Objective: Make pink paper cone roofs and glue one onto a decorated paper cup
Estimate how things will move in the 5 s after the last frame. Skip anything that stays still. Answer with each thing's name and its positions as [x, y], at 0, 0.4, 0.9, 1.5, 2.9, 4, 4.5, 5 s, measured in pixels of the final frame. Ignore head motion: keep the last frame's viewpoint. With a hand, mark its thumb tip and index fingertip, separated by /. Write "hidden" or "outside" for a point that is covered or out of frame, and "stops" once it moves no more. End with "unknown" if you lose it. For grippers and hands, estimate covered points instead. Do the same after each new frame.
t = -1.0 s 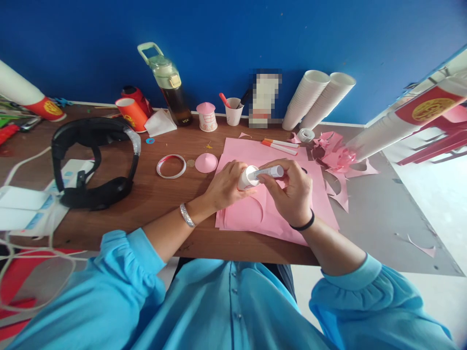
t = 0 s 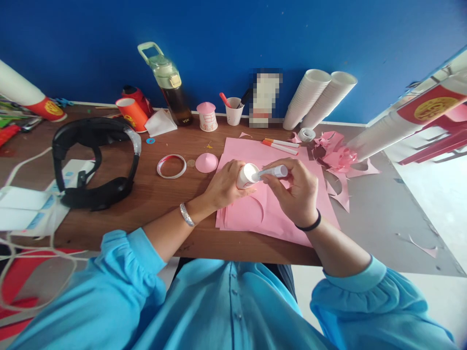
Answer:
right hand: [262, 175]/[268, 173] [256, 180]/[262, 177] [259, 177]/[264, 174] [263, 175]/[268, 173] [270, 165]/[277, 165] [267, 162]/[273, 163] [267, 167]/[279, 166] [271, 163]/[283, 165]

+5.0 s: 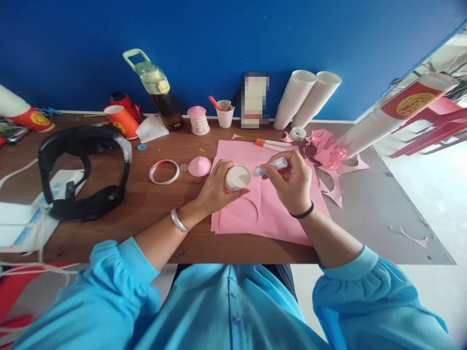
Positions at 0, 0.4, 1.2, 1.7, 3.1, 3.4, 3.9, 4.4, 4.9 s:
decorated white paper cup: [238, 179] [238, 179] [244, 186] [248, 192] stops
glue tube with blue label: [271, 167] [271, 169] [272, 161] [268, 176] [254, 169] stops
left hand: [250, 191]/[238, 168] [250, 192]/[235, 167] [249, 204]/[246, 175] [248, 204]/[253, 184] [253, 177]/[255, 163] [250, 175]/[248, 164] [250, 177]/[247, 169] [247, 174]/[243, 168] [250, 179]/[247, 166]
right hand: [261, 164]/[273, 165] [261, 171]/[269, 166] [270, 157]/[273, 159] [263, 182]/[267, 174] [268, 163]/[260, 159] [267, 164]/[262, 161] [264, 168]/[257, 162] [261, 173]/[264, 164] [261, 173]/[264, 166]

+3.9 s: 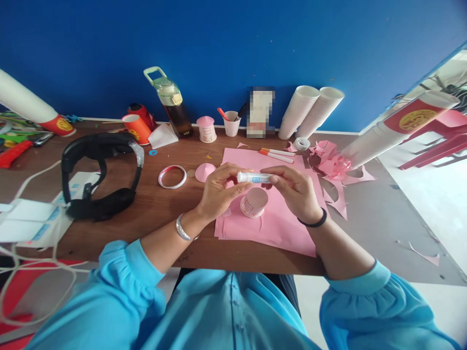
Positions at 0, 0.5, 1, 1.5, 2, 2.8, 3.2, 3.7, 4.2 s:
glue tube with blue label: [255, 178] [255, 176] [255, 177] [254, 175] [256, 176] [255, 180] [257, 182] [270, 163] [272, 159]
small clear glue cap: [227, 212] [227, 212] [227, 212] [227, 212] [227, 212] [227, 212] [227, 212] [229, 210] [241, 153]
left hand: [255, 185]/[252, 177] [252, 182]/[249, 176] [255, 186]/[252, 174] [252, 180]/[245, 178] [253, 182]/[250, 170] [252, 188]/[247, 179] [251, 190]/[248, 181] [234, 210]/[233, 196] [244, 157]/[239, 154]
right hand: [269, 176]/[262, 170] [266, 181]/[269, 173] [265, 181]/[269, 175] [265, 180]/[266, 176] [265, 179]/[264, 171] [268, 177]/[267, 179] [270, 174]/[267, 183] [283, 159]/[279, 168] [284, 160]/[282, 161]

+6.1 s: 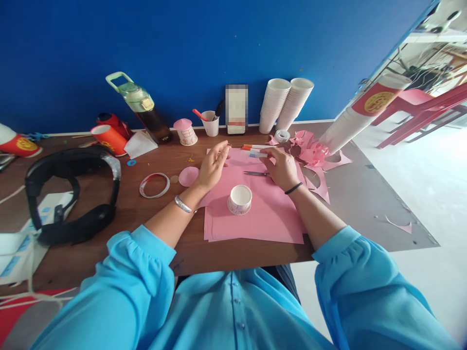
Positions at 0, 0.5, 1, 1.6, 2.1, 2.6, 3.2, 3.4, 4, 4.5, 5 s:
white tissue: [140, 144] [140, 144] [147, 142] [203, 177] [178, 160] [162, 148] [156, 158] stops
pink paper cone roof: [189, 176] [189, 176] [189, 176] [189, 176] [189, 176] [189, 176] [189, 176] [189, 176] [190, 176] [185, 179] [222, 169]
left hand: [228, 147]/[231, 144] [213, 171]/[216, 171] [157, 137]/[146, 146] [185, 169]/[198, 159] unknown
right hand: [262, 158]/[259, 153] [263, 161]/[259, 156] [260, 162]/[255, 161] [258, 164]/[253, 164] [256, 166]/[250, 167] [256, 165]/[251, 165] [256, 164]/[250, 163] [255, 164]/[250, 163] [253, 168]/[248, 169] [253, 167]/[248, 169] [248, 164]/[246, 164]

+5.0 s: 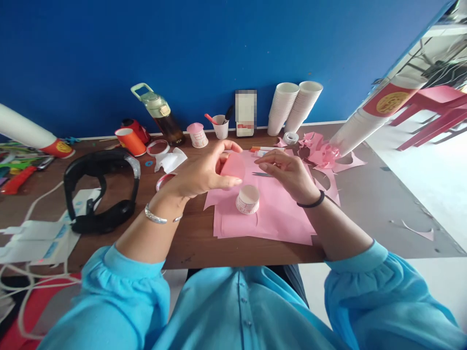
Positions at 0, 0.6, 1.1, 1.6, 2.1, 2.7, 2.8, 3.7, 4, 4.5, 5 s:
pink paper cone roof: [233, 167] [252, 175] [245, 191] [246, 192] [248, 192] [250, 191] [250, 192] [249, 193] stops
left hand: [241, 182]/[240, 154] [260, 187]/[257, 162] [242, 187]/[237, 181] [244, 188]/[241, 185] [244, 186]/[241, 183] [242, 186]/[240, 184] [240, 184]/[239, 184] [243, 188]/[240, 184] [242, 187]/[240, 183] [245, 205]/[243, 168] [249, 211]/[250, 189]
right hand: [257, 165]/[255, 165] [259, 178]/[266, 187] [257, 187]/[268, 200] [258, 190]/[266, 200] [260, 191]/[266, 201] [260, 191]/[265, 200] [261, 192]/[264, 200] [258, 187]/[262, 198] [258, 188]/[262, 199] [274, 175]/[275, 172] [250, 196]/[246, 173]

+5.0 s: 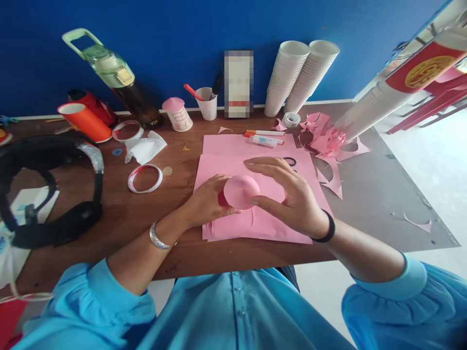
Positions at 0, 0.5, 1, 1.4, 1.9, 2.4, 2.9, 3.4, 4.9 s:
pink paper cone roof: [242, 192] [237, 187] [238, 188] [236, 188] [237, 183] [238, 184] [237, 182] [237, 182] [242, 185]
left hand: [243, 211]/[243, 184] [242, 205]/[242, 184] [242, 203]/[242, 184] [241, 201]/[239, 186] [242, 217]/[228, 150] [245, 233]/[238, 162] [237, 197]/[238, 158] [237, 191]/[240, 162] [245, 200]/[240, 180]
right hand: [245, 200]/[240, 169] [227, 196]/[221, 181] [227, 195]/[221, 185] [229, 200]/[216, 183] [233, 214]/[243, 151] [231, 209]/[236, 163] [238, 194]/[235, 161] [241, 189]/[235, 163] [235, 203]/[232, 159]

